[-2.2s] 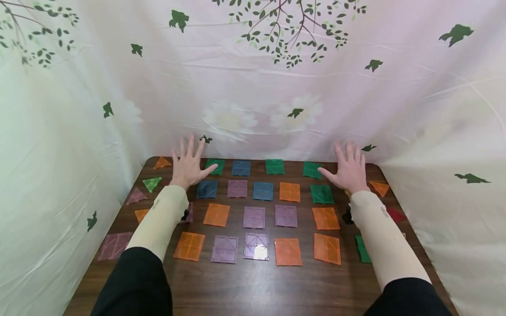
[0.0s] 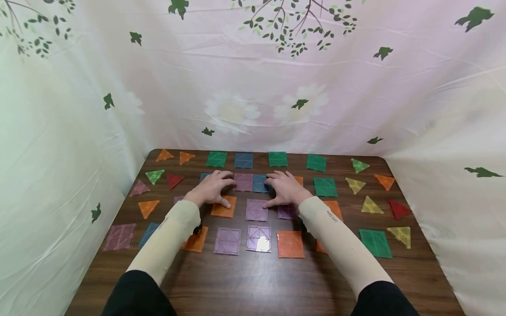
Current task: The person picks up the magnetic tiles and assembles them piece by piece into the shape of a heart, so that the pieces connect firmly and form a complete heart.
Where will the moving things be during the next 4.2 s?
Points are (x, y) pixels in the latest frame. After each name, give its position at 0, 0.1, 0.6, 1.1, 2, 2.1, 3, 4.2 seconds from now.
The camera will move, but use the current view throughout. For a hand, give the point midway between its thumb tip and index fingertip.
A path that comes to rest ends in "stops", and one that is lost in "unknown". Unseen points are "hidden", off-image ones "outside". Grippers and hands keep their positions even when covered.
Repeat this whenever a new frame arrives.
orange square tile: (224, 206) (226, 205) (238, 202) stops
blue square tile: (206, 177) (206, 177) (206, 177) (206, 177) (210, 181) (211, 180) (240, 172) (242, 168)
orange square tile: (298, 181) (298, 181) (298, 181) (298, 181) (298, 181) (298, 181) (288, 182) (275, 170)
left hand: (238, 196) (239, 195) (250, 192) (249, 192) (213, 179) (212, 179) (244, 169) (247, 165)

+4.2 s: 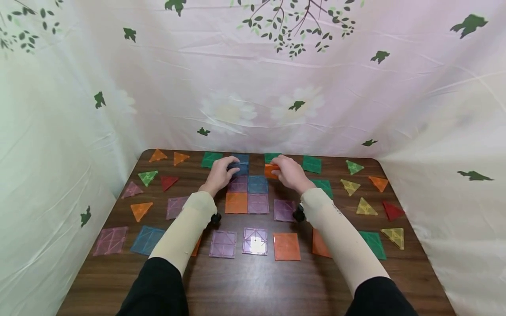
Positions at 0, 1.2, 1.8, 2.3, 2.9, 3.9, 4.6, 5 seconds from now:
orange square tile: (274, 172) (258, 170) stops
green square tile: (211, 159) (211, 159) (213, 158) (213, 159) (212, 162) (227, 180) (227, 177) (227, 176)
left hand: (243, 166) (243, 168) (215, 158) (212, 157) (214, 157) (231, 183) (231, 178) (232, 172)
right hand: (274, 170) (261, 169) (268, 171) (269, 171) (268, 171) (269, 172) (268, 171) (276, 169)

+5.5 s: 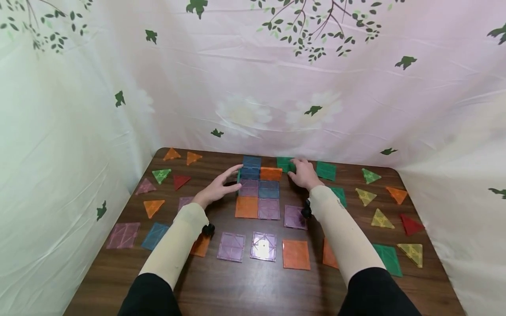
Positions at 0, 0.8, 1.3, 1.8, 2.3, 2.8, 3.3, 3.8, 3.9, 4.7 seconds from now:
green square tile: (286, 164) (291, 172) (297, 175) (283, 186) (277, 188) (278, 189) (279, 184) (284, 181) stops
left hand: (244, 175) (244, 175) (244, 175) (244, 175) (244, 176) (244, 176) (243, 175) (245, 175) (245, 174) (247, 160)
right hand: (294, 167) (295, 172) (298, 171) (286, 185) (282, 185) (284, 185) (283, 189) (284, 185) (284, 185) (289, 192)

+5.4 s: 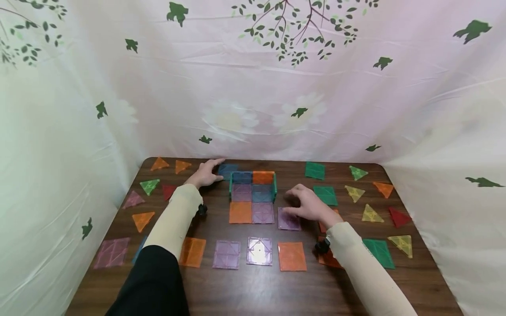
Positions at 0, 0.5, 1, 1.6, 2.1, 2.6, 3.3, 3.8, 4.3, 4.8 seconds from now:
blue square tile: (228, 170) (213, 175) (205, 180) (222, 206) (228, 207) stops
purple square tile: (289, 219) (289, 218) (296, 211) (290, 210) (282, 210) (278, 208) stops
orange square tile: (292, 256) (292, 256) (292, 256) (292, 256) (292, 256) (292, 256) (292, 256) (292, 257) (294, 255) (284, 220)
left hand: (226, 169) (212, 174) (204, 182) (221, 215) (229, 215) (235, 216) (233, 222) (233, 254) (232, 260) (233, 259)
right hand: (288, 204) (295, 218) (300, 214) (294, 212) (286, 212) (281, 213) (278, 213) (290, 248) (300, 257) (289, 224)

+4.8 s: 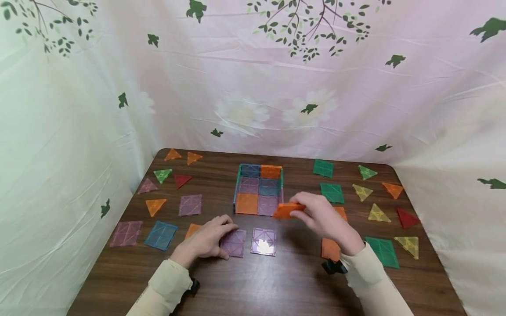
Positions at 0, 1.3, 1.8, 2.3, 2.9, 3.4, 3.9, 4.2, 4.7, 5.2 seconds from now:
purple square tile: (233, 243) (243, 210) (247, 204) (248, 206) stops
orange square tile: (289, 211) (269, 207) (268, 211) (268, 210) (267, 212) (267, 212) (273, 210) stops
left hand: (238, 246) (247, 213) (251, 205) (251, 208) (251, 211) (252, 211) (245, 198) (243, 201) (244, 201) (247, 205)
right hand: (293, 215) (275, 211) (275, 212) (275, 211) (275, 211) (278, 213) (279, 205) (284, 202) (320, 173) (328, 169)

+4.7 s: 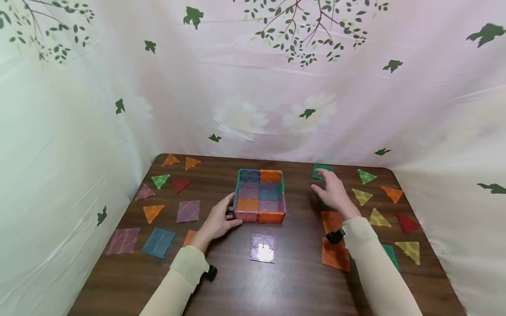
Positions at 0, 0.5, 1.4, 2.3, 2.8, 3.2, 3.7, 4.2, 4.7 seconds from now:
green square tile: (323, 170) (321, 172) (307, 166) (274, 178) stops
purple square tile: (188, 211) (188, 211) (188, 211) (188, 211) (188, 211) (191, 211) (195, 207) (245, 176) (254, 177)
left hand: (243, 207) (246, 210) (242, 199) (242, 198) (230, 207) (196, 216) (202, 211) (251, 181) (262, 181)
right hand: (319, 178) (327, 173) (310, 167) (278, 177) stops

